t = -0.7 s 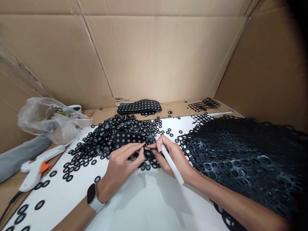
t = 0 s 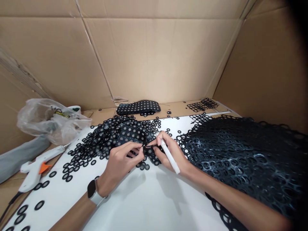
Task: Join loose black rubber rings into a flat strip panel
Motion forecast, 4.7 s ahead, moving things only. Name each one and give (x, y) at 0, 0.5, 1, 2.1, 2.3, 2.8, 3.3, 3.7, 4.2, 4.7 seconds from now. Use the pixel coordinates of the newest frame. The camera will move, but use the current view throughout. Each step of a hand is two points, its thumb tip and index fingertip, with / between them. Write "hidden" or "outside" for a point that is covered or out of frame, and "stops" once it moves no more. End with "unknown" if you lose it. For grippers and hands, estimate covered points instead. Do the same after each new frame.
white pen-shaped craft knife: (169, 156) (175, 141) (175, 142) (173, 147) (172, 150) (173, 152) (170, 158) (168, 157) (170, 151) (171, 150)
black rubber ring strip: (142, 142) (143, 142) (142, 143) (146, 158) (147, 159) stops
left hand: (140, 149)/(143, 149) (113, 131)/(114, 129) (109, 131)/(111, 130) (149, 148)/(151, 149) (149, 150)/(149, 150) (148, 152)/(149, 152) (146, 154)/(146, 156) (144, 154)/(147, 156) (145, 152)/(149, 152) (143, 152)/(147, 152)
right hand: (154, 151)/(160, 145) (162, 139)/(166, 134) (162, 138)/(167, 134) (159, 147)/(160, 141) (155, 151)/(161, 142) (154, 151)/(161, 147) (150, 155)/(158, 152) (149, 154)/(157, 151) (148, 153)/(158, 146) (151, 153)/(160, 147)

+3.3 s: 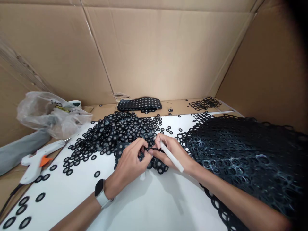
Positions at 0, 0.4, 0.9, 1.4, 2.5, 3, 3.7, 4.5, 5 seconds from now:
white pen-shaped craft knife: (171, 156) (169, 155) (171, 149) (172, 148) (175, 140) (176, 144) (173, 146) (172, 157) (169, 160)
black rubber ring strip: (146, 157) (146, 157) (148, 156) (148, 157) (152, 154) (149, 154) (152, 157) stops
left hand: (146, 151)/(147, 153) (145, 151)/(148, 153) (145, 149)/(149, 149) (143, 149)/(148, 149) (141, 144)/(146, 142) (119, 127)/(122, 125) (147, 151)/(151, 148) (146, 150)/(145, 155) (144, 150)/(146, 156)
right hand: (151, 152)/(159, 149) (150, 151)/(158, 148) (148, 150)/(158, 144) (152, 150)/(161, 144) (158, 143)/(166, 139) (160, 145)/(166, 140) (161, 147)/(164, 141) (152, 152)/(161, 148) (152, 152)/(159, 152)

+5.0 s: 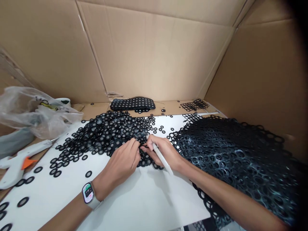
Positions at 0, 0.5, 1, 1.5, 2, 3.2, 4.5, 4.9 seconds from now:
white pen-shaped craft knife: (161, 157) (166, 148) (156, 144) (162, 154) (175, 179) (166, 187) (164, 193) (160, 174)
black rubber ring strip: (144, 156) (146, 157) (139, 152) (144, 164) (156, 191) (151, 198) (148, 199) (149, 186)
left hand: (137, 149)/(139, 155) (128, 142)/(131, 148) (104, 126)/(100, 124) (128, 146)/(129, 147) (138, 167)/(143, 167) (128, 176)/(134, 182) (131, 176)/(133, 186) (106, 147)/(104, 155)
right hand: (145, 150)/(152, 151) (145, 146)/(155, 142) (142, 144)/(142, 137) (146, 148)/(150, 147) (158, 176)/(168, 172) (138, 186)/(153, 177) (147, 184)/(151, 184) (150, 174)/(153, 165)

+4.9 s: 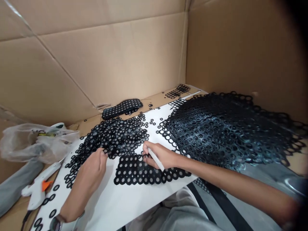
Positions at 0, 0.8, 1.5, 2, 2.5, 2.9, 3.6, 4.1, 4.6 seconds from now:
white pen-shaped craft knife: (155, 158) (153, 155) (154, 163) (154, 157) (150, 156) (152, 158) (149, 167) (150, 155) (149, 155)
black rubber ring strip: (149, 171) (153, 171) (153, 172) (151, 167) (152, 168) (154, 170) (152, 172) (155, 168) (156, 169)
left hand: (106, 152)/(106, 159) (132, 162)/(127, 169) (133, 163)/(132, 168) (110, 153)/(111, 158) (117, 152)/(113, 154) (130, 158)/(127, 164) (124, 158)/(125, 164) (101, 150)/(102, 154) (128, 155)/(125, 158)
right hand: (148, 161)/(148, 154) (140, 165)/(143, 153) (140, 165)/(143, 160) (142, 159)/(144, 152) (139, 160)/(141, 151) (140, 159)/(141, 152) (146, 163)/(142, 161) (145, 156)/(143, 148) (146, 157)/(142, 149)

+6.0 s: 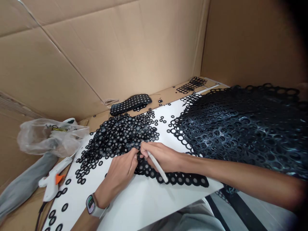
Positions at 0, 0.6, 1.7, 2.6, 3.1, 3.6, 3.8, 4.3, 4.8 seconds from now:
white pen-shaped craft knife: (156, 166) (159, 156) (159, 161) (159, 163) (159, 165) (159, 166) (160, 159) (163, 149) (162, 153)
black rubber ring strip: (166, 175) (166, 170) (165, 173) (166, 174) (166, 174) (166, 175) (166, 171) (166, 168) (168, 170)
left hand: (133, 155)/(135, 161) (102, 143)/(103, 145) (135, 153)/(137, 150) (136, 154)/(139, 150) (137, 155)/(138, 149) (137, 153)/(138, 153) (127, 147)/(129, 148) (132, 148)/(132, 142) (138, 152)/(140, 149)
right hand: (151, 160)/(148, 158) (157, 156)/(151, 148) (145, 155)/(148, 152) (145, 157)/(150, 157) (150, 160)/(151, 157) (148, 157)/(150, 158) (150, 152)/(152, 151) (147, 149)/(154, 143) (146, 153)/(152, 147)

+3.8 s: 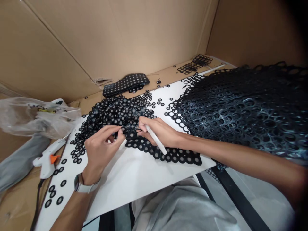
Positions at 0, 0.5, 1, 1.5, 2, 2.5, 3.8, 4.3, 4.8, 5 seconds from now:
white pen-shaped craft knife: (155, 139) (158, 130) (158, 134) (158, 137) (156, 141) (157, 132) (158, 135) (157, 135) stops
left hand: (121, 129)/(123, 130) (126, 130)/(126, 123) (132, 134)/(135, 130) (132, 135)/(136, 132) (133, 135)/(136, 134) (106, 124)/(109, 123) (133, 136)/(138, 136) (133, 134)/(137, 133) (132, 130)/(135, 130) (132, 130)/(135, 130)
right hand: (145, 134)/(147, 131) (142, 130)/(149, 124) (141, 134)/(147, 128) (140, 135)/(147, 131) (141, 135)/(146, 134) (143, 134)/(149, 127) (140, 135)/(148, 130) (140, 134)/(147, 129) (140, 130)/(147, 127) (140, 130)/(148, 127)

